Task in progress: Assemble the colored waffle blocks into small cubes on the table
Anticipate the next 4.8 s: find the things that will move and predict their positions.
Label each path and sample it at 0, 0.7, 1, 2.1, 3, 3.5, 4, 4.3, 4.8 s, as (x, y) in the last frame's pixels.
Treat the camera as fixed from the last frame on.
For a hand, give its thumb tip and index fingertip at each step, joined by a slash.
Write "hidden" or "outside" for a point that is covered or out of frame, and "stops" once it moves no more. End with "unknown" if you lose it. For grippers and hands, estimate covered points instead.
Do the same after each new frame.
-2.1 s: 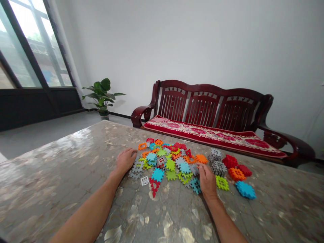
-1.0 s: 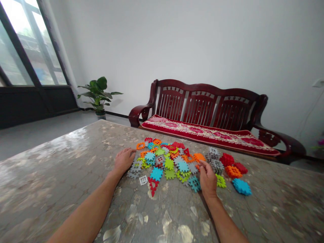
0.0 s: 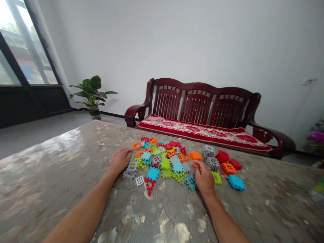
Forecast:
orange square frame block: (194, 165) (194, 166) (194, 167) hidden (185, 160) (190, 164) stops
right hand: (197, 169)/(193, 162) (197, 170)/(194, 164) (197, 170)/(194, 163) (185, 169)/(181, 165) (190, 169)/(183, 163) (191, 168)/(192, 162) (191, 167)/(190, 165) (191, 166)/(190, 166) (198, 162)/(194, 166)

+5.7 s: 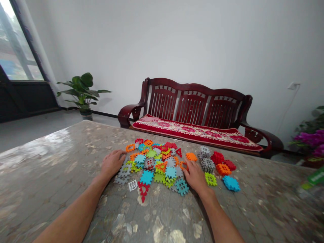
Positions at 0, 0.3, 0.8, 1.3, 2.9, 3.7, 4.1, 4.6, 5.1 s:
orange square frame block: (184, 165) (184, 166) (185, 168) (186, 168) (222, 167) stops
orange lattice square block: hidden hidden hidden hidden hidden hidden (176, 160) (177, 159) (187, 167)
right hand: (186, 169)/(184, 160) (187, 171)/(186, 161) (189, 172)/(188, 159) (189, 172)/(188, 160) (224, 169)/(225, 158) (222, 165)/(225, 158) (186, 167)/(182, 159) (177, 164)/(175, 152) (193, 168)/(189, 161)

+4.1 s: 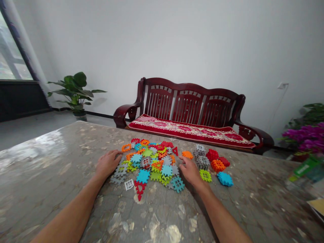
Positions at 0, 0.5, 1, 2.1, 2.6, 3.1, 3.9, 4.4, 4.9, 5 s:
orange lattice square block: (173, 159) (174, 157) (183, 165) (180, 165) stops
left hand: (120, 155)/(122, 154) (120, 155)/(122, 153) (120, 155)/(123, 154) (122, 155)/(125, 153) (124, 155)/(126, 152) (127, 156)/(130, 155) (122, 155)/(124, 156) (118, 153)/(121, 151) stops
right hand: (182, 166)/(178, 157) (174, 163)/(172, 151) (189, 166)/(185, 159) (184, 168)/(180, 164) stops

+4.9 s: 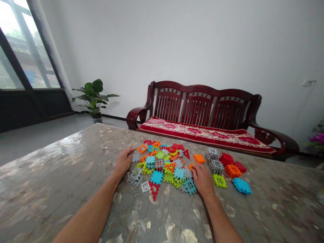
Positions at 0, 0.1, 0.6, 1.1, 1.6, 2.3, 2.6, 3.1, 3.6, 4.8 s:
light gray square waffle block: (136, 157) (136, 157) (136, 157) (135, 155) hidden hidden hidden (146, 148) stops
left hand: (130, 157)/(136, 150) (129, 157)/(135, 150) (132, 157)/(136, 151) (135, 156)/(138, 153) (145, 152)/(142, 148) (140, 145)/(141, 146) (156, 149)/(158, 150) (146, 150)/(147, 144) (133, 157)/(133, 152) (135, 157)/(137, 154)
right hand: (195, 170)/(192, 168) (195, 170)/(192, 168) (194, 170)/(194, 164) (193, 171)/(195, 164) stops

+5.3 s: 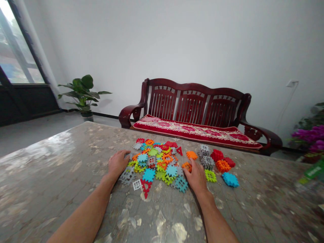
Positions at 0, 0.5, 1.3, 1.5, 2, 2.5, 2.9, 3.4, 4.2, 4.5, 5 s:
orange lattice square block: (186, 165) (192, 162) (224, 163) stops
orange square frame block: hidden hidden hidden hidden hidden hidden hidden hidden (181, 160) (172, 164) (172, 164)
right hand: (186, 168)/(189, 159) (190, 163)/(197, 154) (222, 162)/(232, 157) (220, 164)/(231, 159) (199, 163)/(197, 155) (184, 167)/(182, 163) (181, 165)/(178, 160) (171, 167)/(168, 161) (186, 163)/(184, 161) (178, 164)/(180, 154) (177, 180)/(176, 158)

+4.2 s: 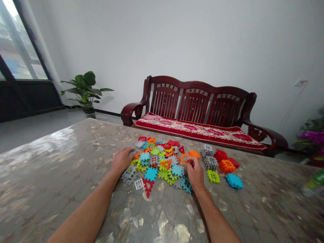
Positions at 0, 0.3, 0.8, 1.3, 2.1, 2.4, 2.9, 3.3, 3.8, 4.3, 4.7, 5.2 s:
orange square frame block: (184, 159) (174, 163) stops
left hand: (132, 153)/(134, 151) (132, 153)/(134, 150) (133, 153)/(134, 150) (132, 153)/(134, 150) (128, 156)/(133, 152) (128, 156)/(134, 153) (132, 153)/(134, 151) (144, 158)/(138, 150) (141, 151)/(140, 145) (149, 141)/(148, 137) (149, 141)/(150, 142) (151, 138)/(151, 136)
right hand: (188, 163)/(187, 161) (181, 164)/(183, 153) (180, 180)/(178, 158) (188, 166)/(186, 159) (186, 165)/(185, 162) (186, 164)/(185, 162) (186, 165)/(185, 162) (186, 164)/(185, 161) (185, 162)/(182, 159) (188, 159)/(183, 159) stops

